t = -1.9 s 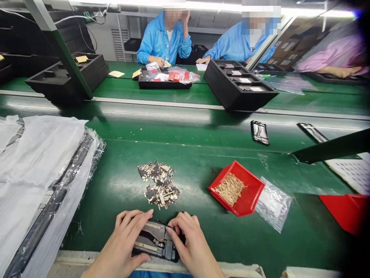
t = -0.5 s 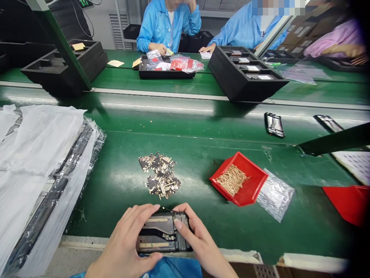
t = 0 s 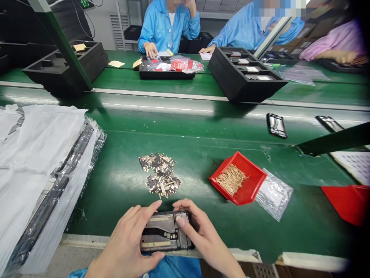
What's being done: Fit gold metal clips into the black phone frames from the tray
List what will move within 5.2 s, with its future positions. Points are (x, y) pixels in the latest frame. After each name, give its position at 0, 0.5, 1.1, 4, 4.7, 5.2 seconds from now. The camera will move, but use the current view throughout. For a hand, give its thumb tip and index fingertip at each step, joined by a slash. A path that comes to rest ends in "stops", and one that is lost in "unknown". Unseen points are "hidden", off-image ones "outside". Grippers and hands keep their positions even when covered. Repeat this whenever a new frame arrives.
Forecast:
black phone frame: (164, 232) (158, 221) (157, 220) (219, 120) stops
left hand: (152, 244)/(160, 203) (149, 214)/(155, 211) (141, 218)/(140, 238) unknown
right hand: (179, 216)/(174, 211) (176, 213)/(171, 218) (170, 217)/(170, 219) (168, 171)/(169, 176) (169, 178)/(172, 184) (161, 186)/(156, 187)

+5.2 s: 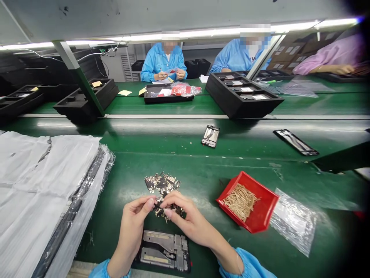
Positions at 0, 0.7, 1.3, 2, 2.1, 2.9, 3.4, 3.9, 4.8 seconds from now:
small gold metal clip: (158, 204) (162, 214) (177, 236) (175, 234) (176, 235) (174, 237) (174, 237) (173, 238) hidden
left hand: (154, 201)/(156, 199) (159, 216)/(164, 207) (181, 235)/(182, 231) (181, 243)/(182, 239) (181, 244)/(181, 231) (153, 261)/(155, 224) (154, 259)/(156, 225) (154, 260)/(160, 230) (156, 270)/(159, 226)
right hand: (165, 210)/(161, 211) (167, 214)/(164, 219) (228, 228)/(219, 222) (241, 216)/(234, 210) (234, 222)/(226, 213) (177, 235)/(178, 243) (177, 234)/(179, 243) (177, 236)/(176, 241) (178, 238)/(178, 239)

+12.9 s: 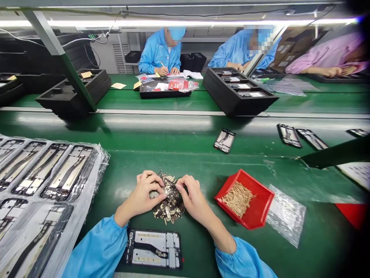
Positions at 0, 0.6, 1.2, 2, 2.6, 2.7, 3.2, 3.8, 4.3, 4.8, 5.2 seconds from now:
black phone frame: (154, 249) (154, 249) (154, 249) (154, 249) (154, 249) (154, 249) (150, 251) (151, 251) (157, 255) (158, 257) (157, 259)
small gold metal clip: hidden (166, 189) (169, 200) (179, 244) (168, 239) (170, 241) (168, 236) (166, 236) hidden hidden hidden
left hand: (167, 195)/(162, 196) (162, 184)/(161, 194) (170, 207)/(177, 195) (187, 250)/(178, 262) (176, 252)/(175, 230) (177, 255)/(176, 231) (153, 262)/(155, 230) (145, 261)/(151, 228) (146, 264)/(153, 248) (146, 268)/(157, 229) (149, 273)/(157, 231)
right hand: (177, 185)/(177, 191) (170, 192)/(167, 195) (171, 202)/(169, 206) (197, 250)/(185, 243) (248, 219)/(241, 211) (225, 231)/(217, 223) (171, 234)/(171, 242) (170, 234)/(169, 241) (170, 242)/(169, 243) (171, 237)/(171, 242) (176, 239)/(172, 238)

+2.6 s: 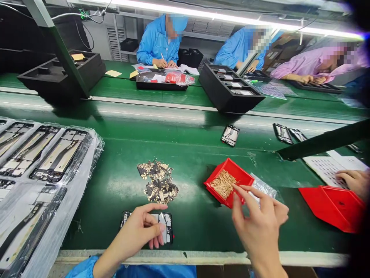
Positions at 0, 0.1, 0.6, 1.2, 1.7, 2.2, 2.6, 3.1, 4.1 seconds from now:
black phone frame: (147, 228) (147, 228) (145, 228) (145, 228) (151, 230) (152, 230) (152, 230) (148, 217) (143, 231)
left hand: (169, 226)/(167, 210) (170, 228)/(169, 211) (147, 237)/(150, 210) (139, 238)/(146, 209) (141, 239)/(147, 224) (141, 242)/(152, 207) (143, 246)/(152, 209) (141, 214)/(141, 220) (137, 219)/(146, 218)
right hand: (232, 197)/(227, 191) (213, 207)/(206, 201) (165, 213)/(164, 220) (163, 214)/(162, 220) (163, 220)/(161, 222) (165, 215)/(164, 220) (169, 216)/(166, 215) (169, 217)/(162, 219) (159, 214)/(157, 219)

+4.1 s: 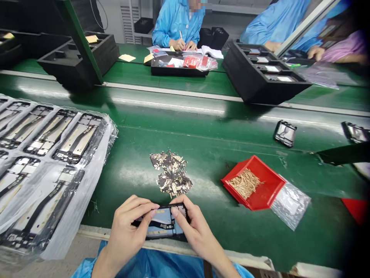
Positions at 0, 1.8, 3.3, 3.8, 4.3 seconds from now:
black phone frame: (161, 222) (238, 110) stops
black phone frame: (14, 180) (145, 244) (162, 216) stops
left hand: (152, 208)/(161, 208) (123, 222)/(137, 212) (170, 168)/(170, 170) (169, 166)/(165, 168) (168, 167)/(164, 170)
right hand: (174, 206)/(171, 210) (174, 176)/(178, 181) (179, 173)/(177, 176) (176, 176)/(173, 178) (170, 179)/(169, 175)

